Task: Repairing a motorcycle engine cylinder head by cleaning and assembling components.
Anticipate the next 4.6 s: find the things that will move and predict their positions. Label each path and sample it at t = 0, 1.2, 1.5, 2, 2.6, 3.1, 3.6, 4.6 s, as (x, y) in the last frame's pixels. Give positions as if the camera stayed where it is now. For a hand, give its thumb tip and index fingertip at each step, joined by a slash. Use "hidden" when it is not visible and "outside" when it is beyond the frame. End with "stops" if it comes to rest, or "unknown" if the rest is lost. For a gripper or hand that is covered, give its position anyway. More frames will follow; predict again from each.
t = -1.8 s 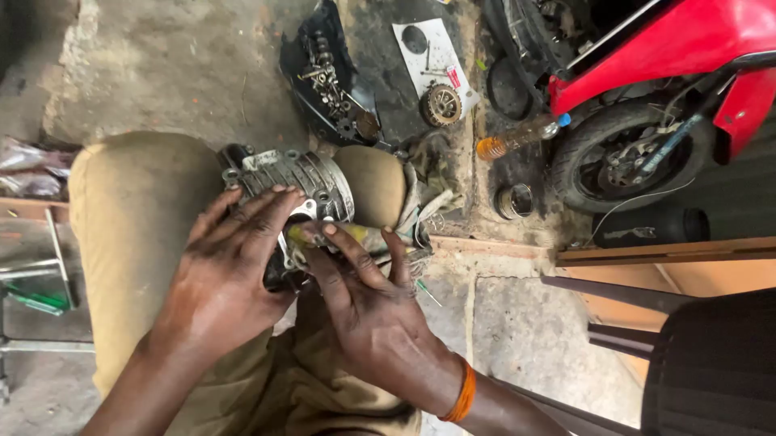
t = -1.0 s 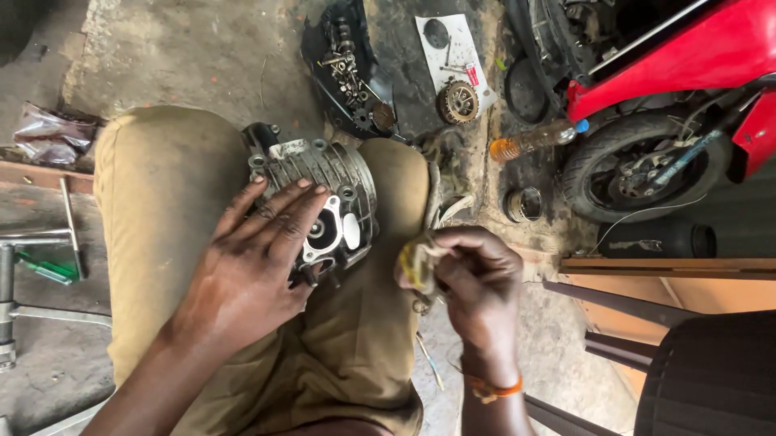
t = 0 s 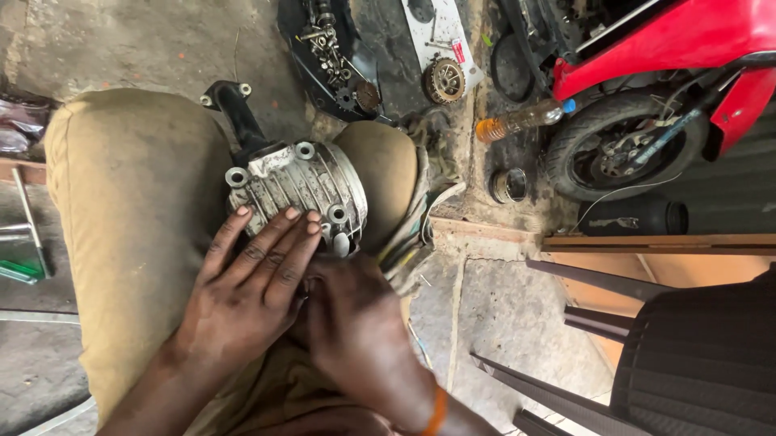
left hand: (297, 274)/(311, 224) (295, 274)/(308, 216) (297, 272)/(305, 214) (298, 293)/(303, 210) (298, 272)/(304, 214) (297, 290)/(296, 211) (297, 284)/(297, 218) (300, 275)/(300, 213)
right hand: (321, 288)/(318, 259) (334, 300)/(309, 269) (340, 311)/(325, 281) (316, 313)/(319, 283) (324, 309)/(334, 290) (334, 298)/(320, 279) (330, 320)/(327, 294) (345, 315)/(326, 289)

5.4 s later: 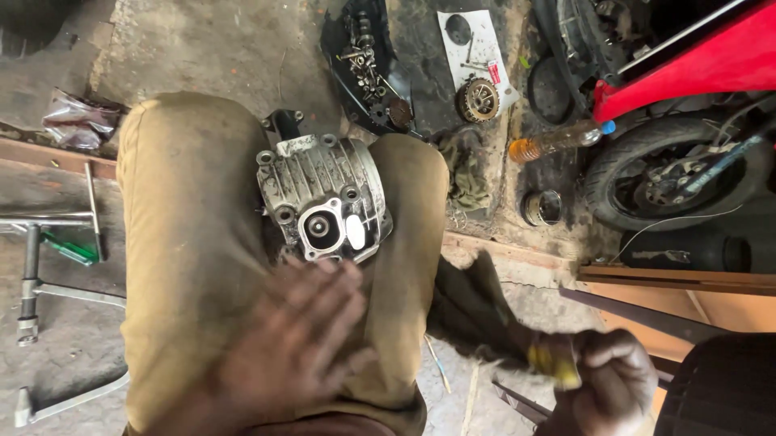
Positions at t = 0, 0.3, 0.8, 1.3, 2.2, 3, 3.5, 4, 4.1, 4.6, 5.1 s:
finned metal cylinder head: (321, 194) (321, 194) (321, 194) (321, 194) (321, 194) (321, 194) (321, 194) (321, 194) (321, 194) (321, 194) (307, 221)
dirty olive and yellow rag: (485, 321) (395, 387) (323, 404) (315, 415) (454, 330) hidden hidden (199, 370) (291, 387) (273, 385) (266, 391)
small green-handled screwdriver: (449, 297) (449, 297) (449, 297) (449, 297) (449, 297) (449, 297) hidden hidden hidden (358, 343) (328, 317)
left hand: (365, 364)/(350, 296) outside/(370, 413) (291, 339)/(293, 334) (270, 340)/(260, 369) (315, 382)/(320, 321) unknown
right hand: (586, 360)/(586, 367) (429, 388)/(434, 399) (329, 394)/(332, 335) (331, 377)/(334, 351) (508, 344)/(512, 330) outside/(288, 428) (437, 280)/(437, 265) (429, 276)/(426, 283) (436, 283)/(439, 289) (414, 357)/(419, 349) (343, 342)/(346, 319)

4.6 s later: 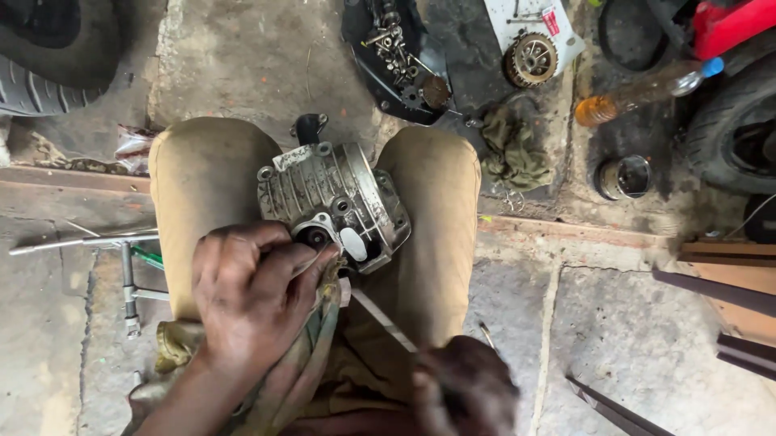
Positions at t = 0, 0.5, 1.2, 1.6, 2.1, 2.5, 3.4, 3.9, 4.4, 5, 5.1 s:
dirty olive and yellow rag: (285, 369) (278, 374) (173, 353) (169, 357) (169, 350) (174, 350) (179, 349) (165, 354) (150, 376) (170, 364) (167, 363)
small green-handled screwdriver: (388, 325) (344, 300) (353, 307) (333, 281) (328, 286) (330, 280) (337, 292) (339, 289) (343, 296) (355, 293) (350, 294)
left hand: (328, 254)/(307, 252) (316, 281)/(305, 252) (302, 291)/(309, 245) (305, 292)/(308, 253) (303, 297)/(308, 257) (309, 296)/(312, 259) (308, 303)/(316, 269) (311, 270)/(253, 219) (308, 272)/(251, 211) (308, 282)/(312, 243) (306, 283)/(309, 242)
right hand: (440, 343)/(443, 335) (358, 328)/(356, 306) (371, 334)/(372, 316) (356, 320)/(351, 288) (344, 323)/(338, 290) (343, 324)/(338, 295) (350, 332)/(350, 307) (357, 325)/(355, 298) (358, 324)/(357, 302) (376, 321)/(376, 297) (374, 322)/(374, 300)

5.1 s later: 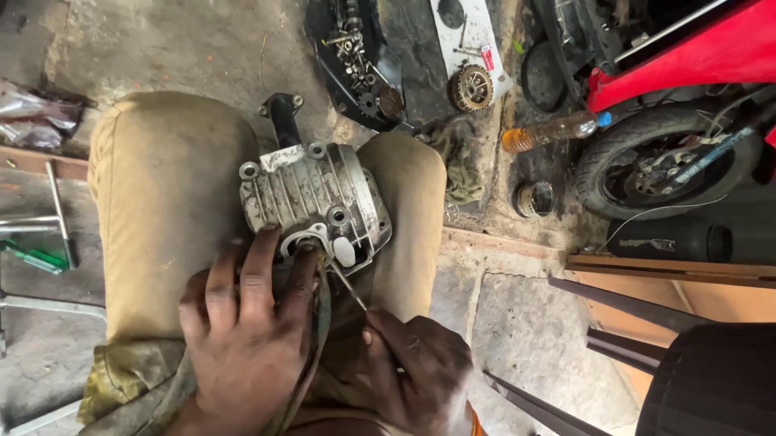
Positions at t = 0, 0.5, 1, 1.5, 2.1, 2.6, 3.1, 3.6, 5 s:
small green-handled screwdriver: (358, 300) (345, 282) (340, 281) (338, 288) (330, 309) (325, 299) (325, 292) (322, 286) (330, 291)
left hand: (299, 289)/(306, 245) (305, 299)/(305, 254) (299, 297)/(302, 257) (303, 294)/(297, 278) (304, 302)/(297, 288) (302, 297)/(293, 285) (312, 310)/(305, 261) (308, 309)/(306, 263) (309, 315)/(307, 265)
right hand: (373, 328)/(380, 306) (360, 315)/(358, 290) (355, 314)/(355, 287) (350, 322)/(352, 298) (340, 343)/(343, 315) (338, 335)/(337, 305) (341, 340)/(333, 309) (339, 347)/(332, 302) (347, 336)/(334, 306)

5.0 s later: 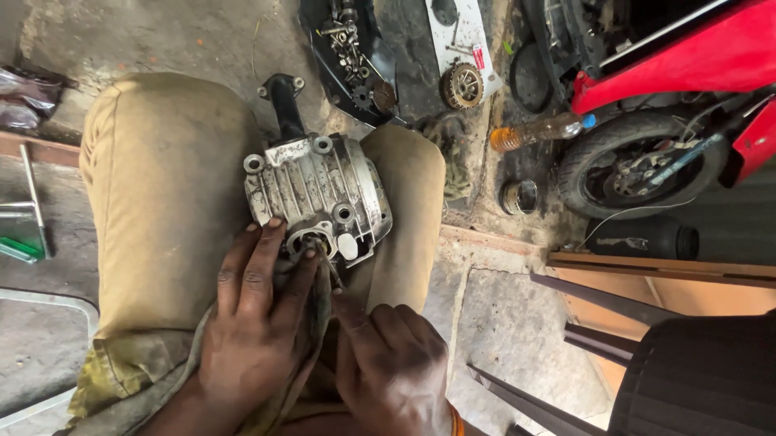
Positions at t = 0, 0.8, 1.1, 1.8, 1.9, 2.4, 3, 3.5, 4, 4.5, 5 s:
dirty olive and yellow rag: (138, 375) (143, 370) (141, 363) (142, 357) (144, 358) (149, 366) (151, 364) (154, 363) (154, 355) (144, 362) (141, 373)
small green-handled screwdriver: (333, 276) (332, 305) (344, 322) (357, 346) (358, 348) (374, 321) (323, 323) (311, 333) (328, 336) (314, 342) (359, 322)
left hand: (310, 301)/(311, 250) (314, 271)/(320, 241) (323, 283)/(318, 244) (326, 288)/(336, 259) (327, 287)/(335, 258) (320, 274)/(310, 255) (308, 291)/(312, 251) (303, 295)/(312, 249) (310, 279)/(313, 253) (309, 285)/(319, 245) (314, 302)/(311, 261)
right hand: (348, 322)/(338, 290) (327, 343)/(322, 318) (327, 323)/(342, 294) (340, 340)/(354, 316) (341, 336)/(356, 313) (362, 321)/(377, 302) (308, 342)/(318, 326) (287, 346)/(302, 308) (303, 342)/(323, 316) (297, 323)/(314, 300) (335, 312)/(350, 294)

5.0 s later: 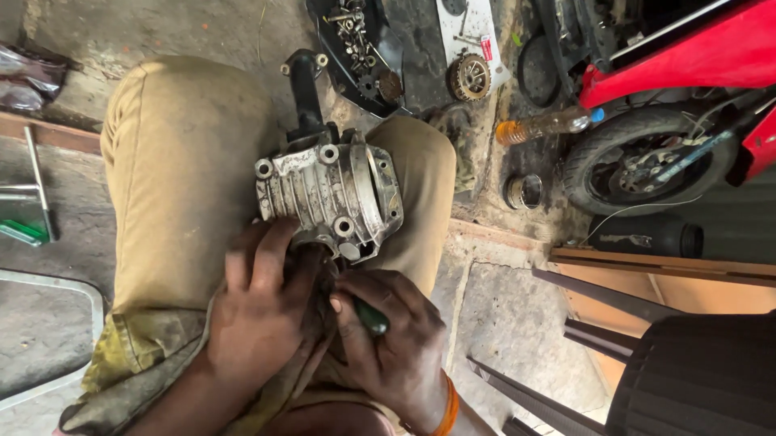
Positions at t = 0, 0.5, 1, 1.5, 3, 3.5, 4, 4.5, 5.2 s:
finned metal cylinder head: (326, 196) (327, 197) (323, 198) (323, 197) (322, 198) (317, 207) (316, 206) (316, 206) (300, 184)
dirty olive and yellow rag: (145, 357) (148, 362) (148, 366) (144, 365) (146, 368) (137, 372) (194, 361) (177, 381) (131, 386)
small green-handled screwdriver: (361, 309) (344, 339) (362, 355) (370, 343) (347, 285) (414, 331) hidden hidden hidden
left hand: (315, 291)/(313, 251) (315, 301)/(317, 262) (319, 280)/(312, 254) (300, 292)/(305, 257) (304, 279)/(300, 253) (305, 316)/(305, 286) (181, 391)/(194, 371) (116, 258)/(76, 216) (330, 230)/(273, 190)
right hand: (337, 299)/(353, 281) (331, 336)/(337, 319) (346, 341)/(353, 327) (363, 349)/(370, 334) (356, 318)/(351, 302) (428, 333)/(422, 322) (432, 265)/(426, 263) (463, 246)/(479, 235) (340, 170)/(345, 152)

